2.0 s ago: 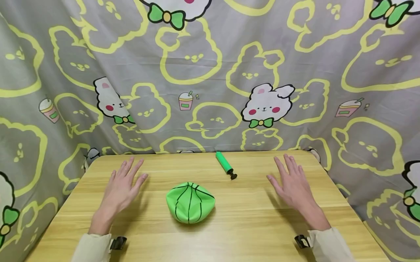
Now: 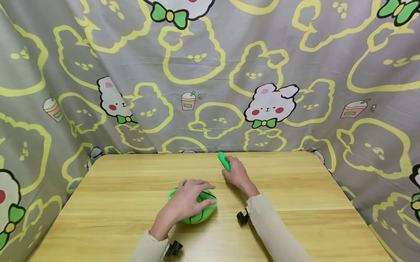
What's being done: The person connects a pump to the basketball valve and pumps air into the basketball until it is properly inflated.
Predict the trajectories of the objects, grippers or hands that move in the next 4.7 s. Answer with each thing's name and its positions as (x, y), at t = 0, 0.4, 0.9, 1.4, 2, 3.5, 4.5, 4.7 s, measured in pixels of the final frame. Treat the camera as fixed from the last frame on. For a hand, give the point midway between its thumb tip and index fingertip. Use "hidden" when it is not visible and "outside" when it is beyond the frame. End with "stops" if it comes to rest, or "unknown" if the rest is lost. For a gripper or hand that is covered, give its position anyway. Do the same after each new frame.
deflated green basketball: (193, 205) (191, 205) (187, 212) (185, 209) (181, 208) (183, 205) stops
green hand pump with black plunger: (226, 164) (227, 165) (235, 168) (244, 170) (253, 176) (251, 186) (245, 197) (243, 199)
left hand: (215, 196) (211, 198) (202, 202) (197, 190) (189, 192) (194, 199) (190, 195) (191, 195)
right hand: (225, 164) (229, 166) (237, 169) (247, 172) (255, 177) (254, 188) (246, 200) (245, 203)

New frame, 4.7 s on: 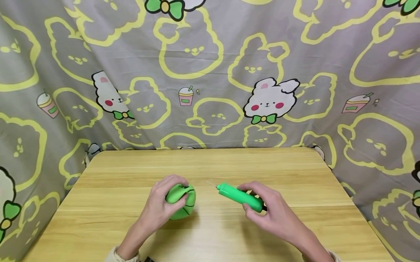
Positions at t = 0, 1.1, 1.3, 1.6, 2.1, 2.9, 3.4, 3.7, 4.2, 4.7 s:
deflated green basketball: (178, 202) (180, 207) (179, 206) (179, 205) (176, 207) (173, 208) stops
green hand pump with black plunger: (241, 197) (229, 205) (230, 202) (228, 198) (228, 198) (225, 198) (223, 198) (222, 197) (219, 197) (215, 197)
left hand: (188, 192) (193, 200) stops
right hand: (242, 201) (232, 208) (232, 205) (231, 200) (229, 201) (226, 201) (223, 199) (222, 200) (219, 199) (214, 200)

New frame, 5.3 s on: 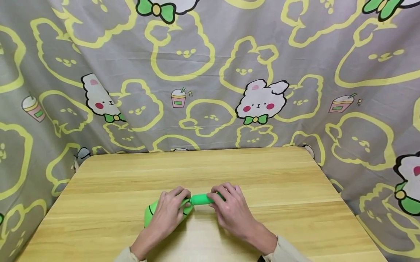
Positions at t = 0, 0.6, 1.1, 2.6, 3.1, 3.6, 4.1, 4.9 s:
deflated green basketball: (167, 212) (153, 196) (152, 190) (142, 192) stops
green hand pump with black plunger: (209, 199) (201, 190) (198, 188) (195, 192) (198, 195) (197, 198) (193, 195) (188, 189)
left hand: (191, 204) (180, 190) (181, 189) (206, 196) (211, 198) (211, 201) (208, 199) (200, 191)
right hand: (208, 201) (200, 192) (198, 192) (214, 196) (217, 202) (216, 205) (219, 203) (240, 193)

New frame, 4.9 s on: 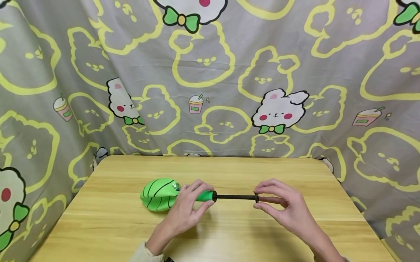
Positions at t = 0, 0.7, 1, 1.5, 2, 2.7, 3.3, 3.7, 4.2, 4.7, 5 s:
right hand: (257, 203) (239, 204) (229, 204) (224, 202) (237, 208) (254, 207) (234, 203) (223, 204) (223, 204) (233, 205) (243, 202)

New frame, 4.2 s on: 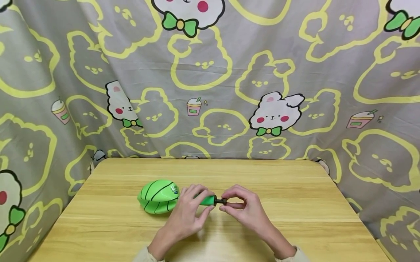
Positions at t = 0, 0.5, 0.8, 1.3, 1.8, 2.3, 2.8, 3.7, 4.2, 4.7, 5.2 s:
right hand: (222, 206) (231, 206) (241, 203) (252, 200) (242, 201) (231, 205) (226, 207) (243, 202) (248, 200) (237, 203) (225, 206)

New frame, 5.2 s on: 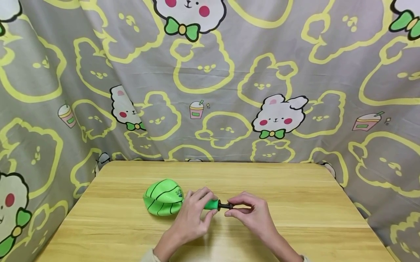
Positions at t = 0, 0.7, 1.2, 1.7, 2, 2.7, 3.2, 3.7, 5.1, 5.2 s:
green hand pump with black plunger: (206, 204) (205, 201) (202, 197) (200, 195) (202, 197) (207, 203) (208, 203) (205, 200) stops
left hand: (218, 209) (216, 205) (211, 200) (209, 198) (211, 200) (219, 207) (219, 207) (217, 204) (213, 203) (213, 203)
right hand: (227, 210) (230, 208) (242, 203) (246, 201) (241, 201) (225, 207) (224, 209) (231, 207) (228, 205) (226, 204)

